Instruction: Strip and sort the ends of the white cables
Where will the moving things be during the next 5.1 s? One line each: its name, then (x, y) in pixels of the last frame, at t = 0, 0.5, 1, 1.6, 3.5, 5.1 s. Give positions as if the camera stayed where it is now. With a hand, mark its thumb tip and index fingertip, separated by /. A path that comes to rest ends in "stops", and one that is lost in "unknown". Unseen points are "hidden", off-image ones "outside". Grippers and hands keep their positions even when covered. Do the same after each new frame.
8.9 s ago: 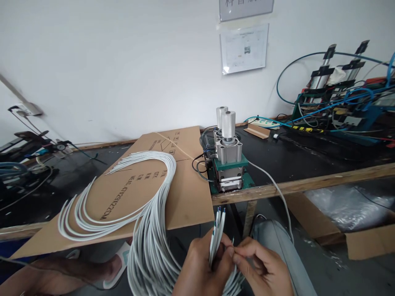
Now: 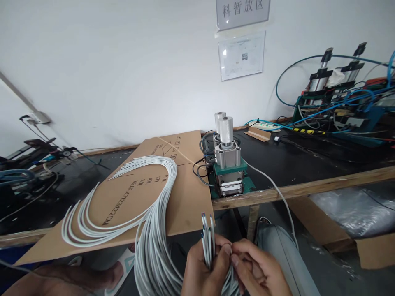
small bunch of white cables: (209, 243) (200, 243) (208, 240) (215, 240) (201, 248) (204, 242)
left hand: (235, 241)/(230, 254) (220, 237)/(219, 246) (221, 235)/(221, 241) (229, 250)/(226, 257) (216, 244)/(213, 253) (219, 236)/(219, 248)
right hand: (233, 253)/(228, 263) (224, 248)/(217, 252) (225, 248)/(221, 252) (227, 255)/(227, 273) (220, 252)/(218, 269) (223, 248)/(216, 252)

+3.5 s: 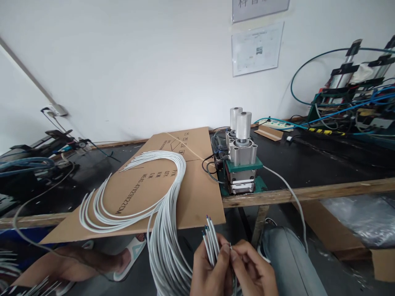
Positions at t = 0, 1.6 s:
left hand: (229, 241)/(224, 250) (232, 234)/(230, 245)
right hand: (231, 249)/(227, 265) (234, 245)/(226, 248)

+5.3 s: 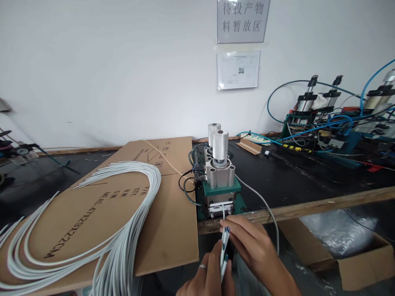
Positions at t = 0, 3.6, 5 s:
small bunch of white cables: (224, 248) (201, 277) (200, 294)
right hand: (231, 232)/(221, 225) (230, 269)/(228, 283) (222, 280)/(216, 290)

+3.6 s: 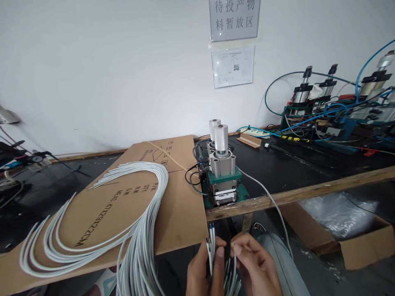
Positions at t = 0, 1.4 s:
small bunch of white cables: (212, 251) (212, 264)
right hand: (236, 242)/(235, 255) (230, 251)/(226, 262)

